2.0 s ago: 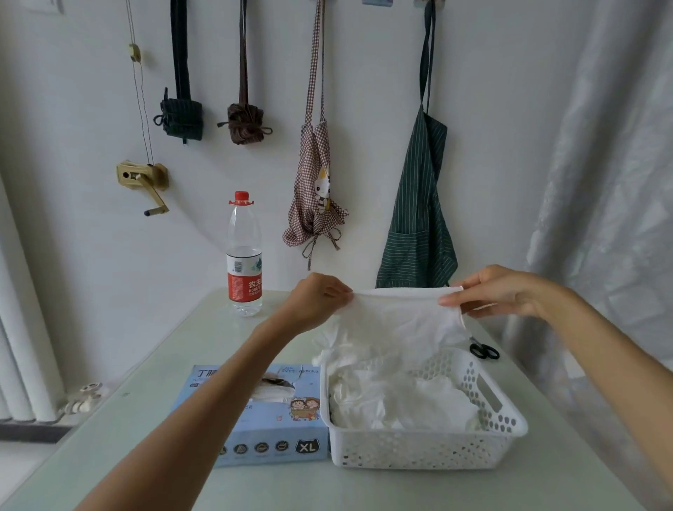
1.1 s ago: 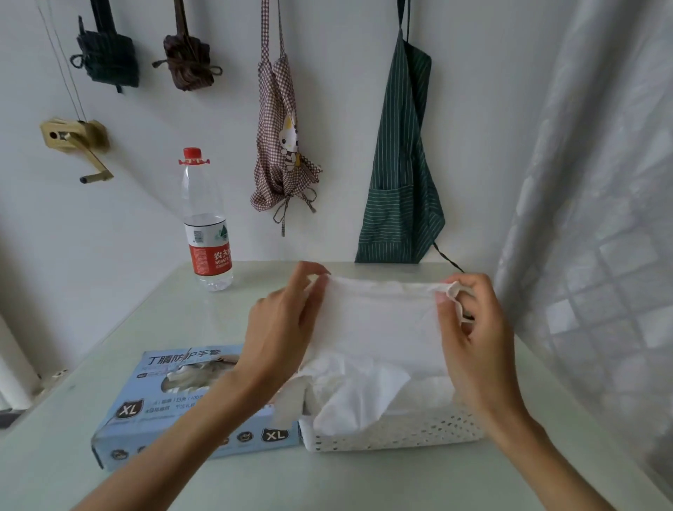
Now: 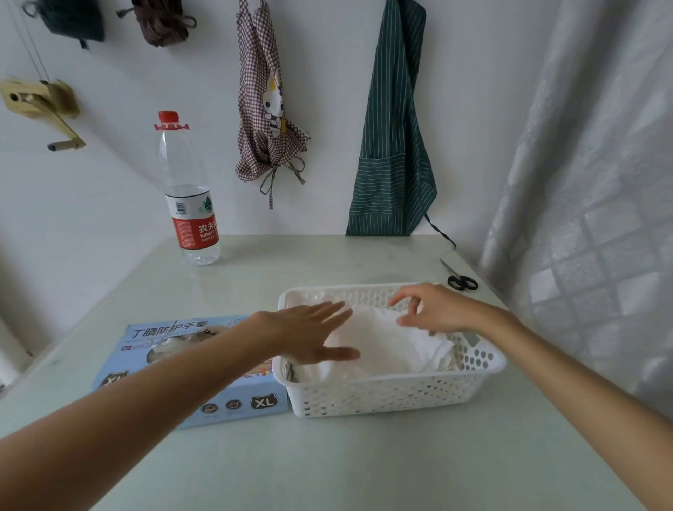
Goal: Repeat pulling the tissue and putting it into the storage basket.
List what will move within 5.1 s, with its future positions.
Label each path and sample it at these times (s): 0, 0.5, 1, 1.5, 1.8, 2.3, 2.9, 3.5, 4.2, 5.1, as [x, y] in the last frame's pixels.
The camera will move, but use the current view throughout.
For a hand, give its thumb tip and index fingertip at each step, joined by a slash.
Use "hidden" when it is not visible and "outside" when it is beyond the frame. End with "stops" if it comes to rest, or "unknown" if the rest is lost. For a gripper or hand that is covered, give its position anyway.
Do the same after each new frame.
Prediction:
white disposable glove: [373, 342] [364, 345] [359, 342] [374, 343] [374, 343] [374, 343] [374, 343] [374, 343] [374, 343] hidden
white disposable glove: hidden hidden hidden hidden [170, 351] [169, 314] [181, 302] [246, 235] [361, 250] [376, 339]
left hand: [353, 353]/[353, 304] [330, 379]/[338, 324] [333, 362]/[323, 317] [132, 381]/[147, 322] [151, 378]/[152, 324] [152, 374]/[152, 319] [168, 285]/[177, 281] [213, 236]/[218, 230] [305, 232]/[319, 244] [348, 300]/[345, 288]
right hand: [396, 319]/[386, 303] [400, 377]/[387, 322] [383, 376]/[384, 353] [211, 331]/[208, 332] [142, 344]/[147, 330] [184, 260]/[190, 264] [209, 275]/[216, 278] [304, 148]/[292, 156] [424, 199]/[418, 209] [413, 289]/[423, 283]

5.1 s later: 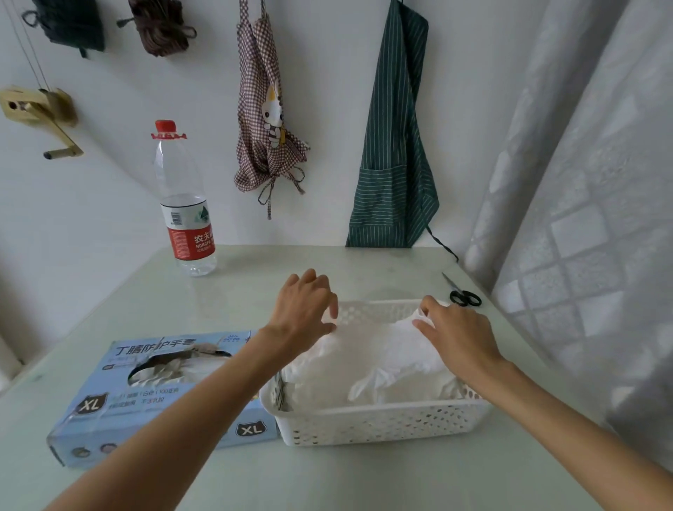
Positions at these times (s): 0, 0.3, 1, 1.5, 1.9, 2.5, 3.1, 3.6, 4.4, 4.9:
white disposable glove: [373, 360] [371, 367] [346, 363] [367, 371] [361, 367] [368, 367] [365, 371] [340, 373] stops
white disposable glove: hidden hidden hidden hidden hidden hidden hidden hidden [161, 372] [159, 350]
left hand: [345, 318]/[342, 305] [350, 314]/[350, 306] [345, 384]/[346, 314] [391, 385]/[347, 359] [356, 383]/[339, 369] [351, 400]/[346, 336] [351, 401]/[339, 331] [331, 376]/[302, 345] [127, 409]/[143, 335] [138, 406]/[145, 332]
right hand: [413, 308]/[423, 301] [405, 313]/[413, 304] [355, 382]/[364, 369] [367, 388]/[371, 369] [372, 389]/[375, 370] [389, 399]/[378, 327] [400, 396]/[385, 340] [418, 382]/[399, 332] [167, 373]/[166, 375] [210, 308]/[205, 316]

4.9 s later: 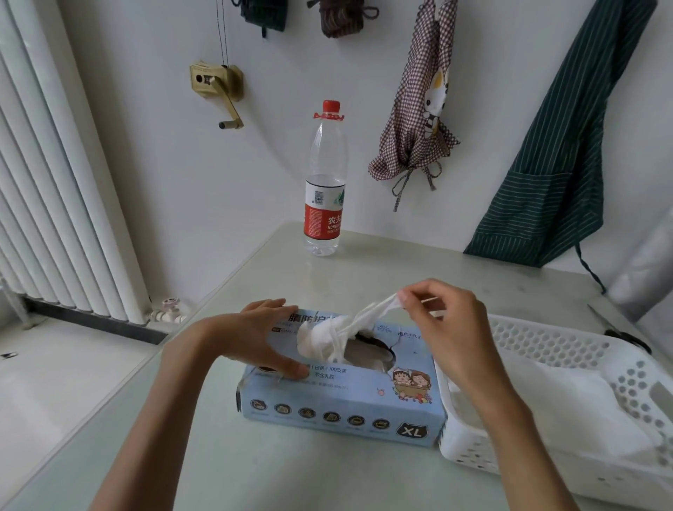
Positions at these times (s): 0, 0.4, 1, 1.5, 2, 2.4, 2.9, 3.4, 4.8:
white disposable glove: [342, 327] [373, 322] [356, 328] [391, 312] [425, 296] [445, 285] [482, 322] hidden outside
left hand: [306, 374]/[302, 303] [331, 363]/[336, 279] [353, 309]/[347, 300] [333, 320]/[321, 320] [338, 283]/[327, 260] [376, 298]/[367, 318] [390, 255]/[391, 289] [503, 205]/[471, 236] [497, 228]/[501, 223]
right hand: [395, 296]/[390, 303] [404, 289]/[399, 296] [344, 332]/[353, 322] [414, 286]/[405, 291] [449, 268]/[442, 267] [480, 266]/[465, 268] [411, 345]/[429, 301] [504, 295]/[495, 286] outside

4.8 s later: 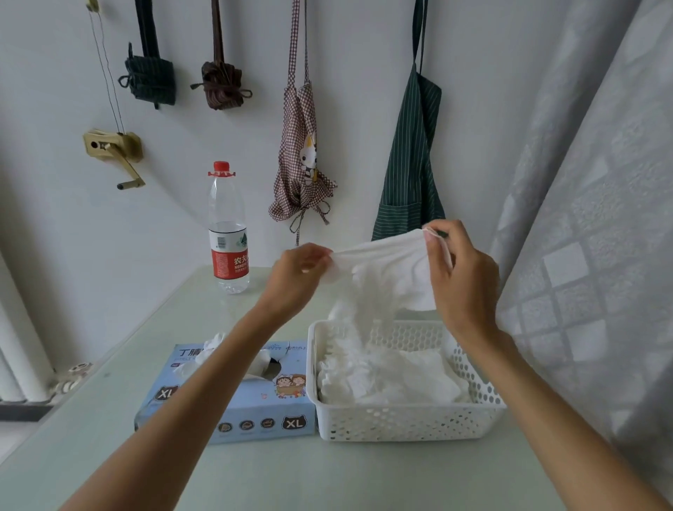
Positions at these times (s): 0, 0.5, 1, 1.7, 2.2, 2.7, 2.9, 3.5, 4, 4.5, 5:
white disposable glove: [376, 276] [367, 357] [396, 370] [400, 374] [398, 376] [382, 375] [376, 370] stops
white disposable glove: [210, 356] [210, 356] [210, 356] [210, 356] [210, 356] [210, 356] [210, 356] [210, 356] [218, 359] [230, 355] [234, 347]
left hand: [326, 257]/[332, 253] [335, 304]/[343, 303] [380, 324]/[386, 319] [373, 407]/[377, 345] [369, 405]/[368, 345] [336, 393]/[334, 378] [340, 390]/[339, 368] [230, 343]/[244, 327] [213, 377]/[228, 316] [234, 337]/[239, 326] [235, 363]/[243, 298]
right hand: [431, 230]/[429, 226] [411, 310]/[410, 312] [444, 340]/[439, 318] [420, 404]/[413, 353] [426, 407]/[420, 355] [435, 402]/[417, 365] [406, 369]/[392, 349] [313, 350]/[303, 351] [232, 361]/[236, 359] [239, 343]/[244, 335] [255, 326]/[253, 328]

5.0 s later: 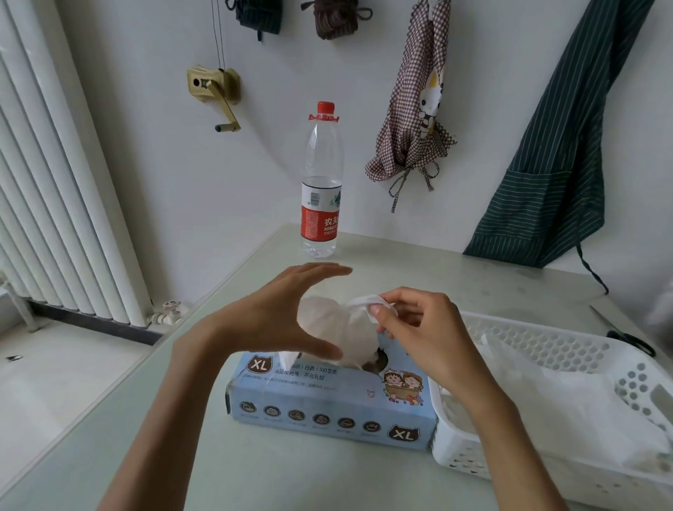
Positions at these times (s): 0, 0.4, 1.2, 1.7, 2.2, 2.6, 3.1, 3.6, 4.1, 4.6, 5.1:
white disposable glove: [342, 327] [327, 314] [343, 305] [312, 275] [378, 210] [526, 253] [647, 273] [537, 388] [527, 398] [521, 395] [522, 395]
left hand: [344, 347]/[354, 267] [328, 282]/[336, 273] [373, 320]/[352, 285] [286, 256]/[288, 258] [330, 174]/[339, 182] [448, 218]/[455, 231] [526, 230]/[530, 257] [534, 324]/[513, 313] [518, 336]/[519, 309] [506, 398]/[477, 375] [513, 394]/[519, 338]
right hand: [370, 305]/[366, 306] [344, 332]/[355, 292] [361, 293]/[358, 293] [350, 231]/[350, 233] [426, 121]/[411, 145] [614, 145]/[581, 162] outside [617, 347]/[617, 357] [589, 364]/[600, 335] [558, 440]/[527, 365] [554, 413]/[527, 349]

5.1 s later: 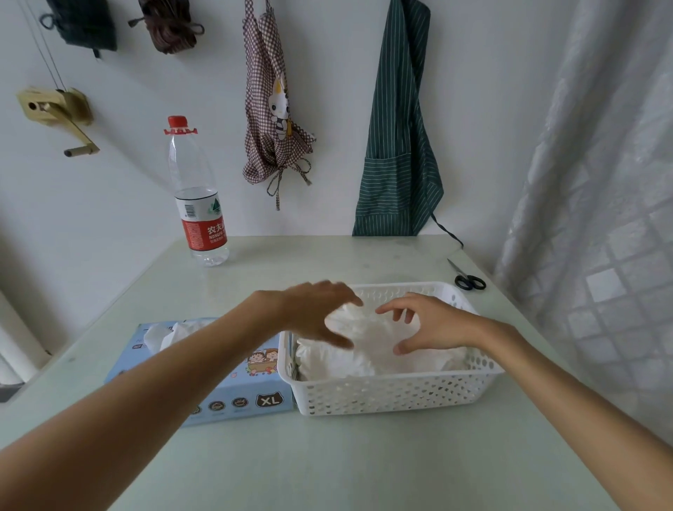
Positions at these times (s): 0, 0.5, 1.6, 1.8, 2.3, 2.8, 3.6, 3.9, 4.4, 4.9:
white disposable glove: [173, 335] [173, 335] [173, 335] [173, 335] [173, 335] [188, 342] [221, 334] [224, 308] [253, 283] [338, 243]
left hand: [352, 344]/[362, 298] [339, 381]/[348, 317] [337, 357]/[344, 311] [322, 350]/[323, 330] [180, 338]/[157, 340] [209, 324]/[206, 318] [209, 315]/[214, 305] [193, 302]/[208, 301] [206, 273]/[227, 283] [288, 224]/[297, 244]
right hand: [388, 350]/[370, 306] [406, 379]/[377, 318] [411, 357]/[390, 315] [425, 373]/[407, 343] [232, 333]/[225, 313] [213, 314]/[212, 311] [223, 316]/[222, 303] [259, 260]/[254, 269] [307, 225]/[306, 252] [384, 165]/[385, 184]

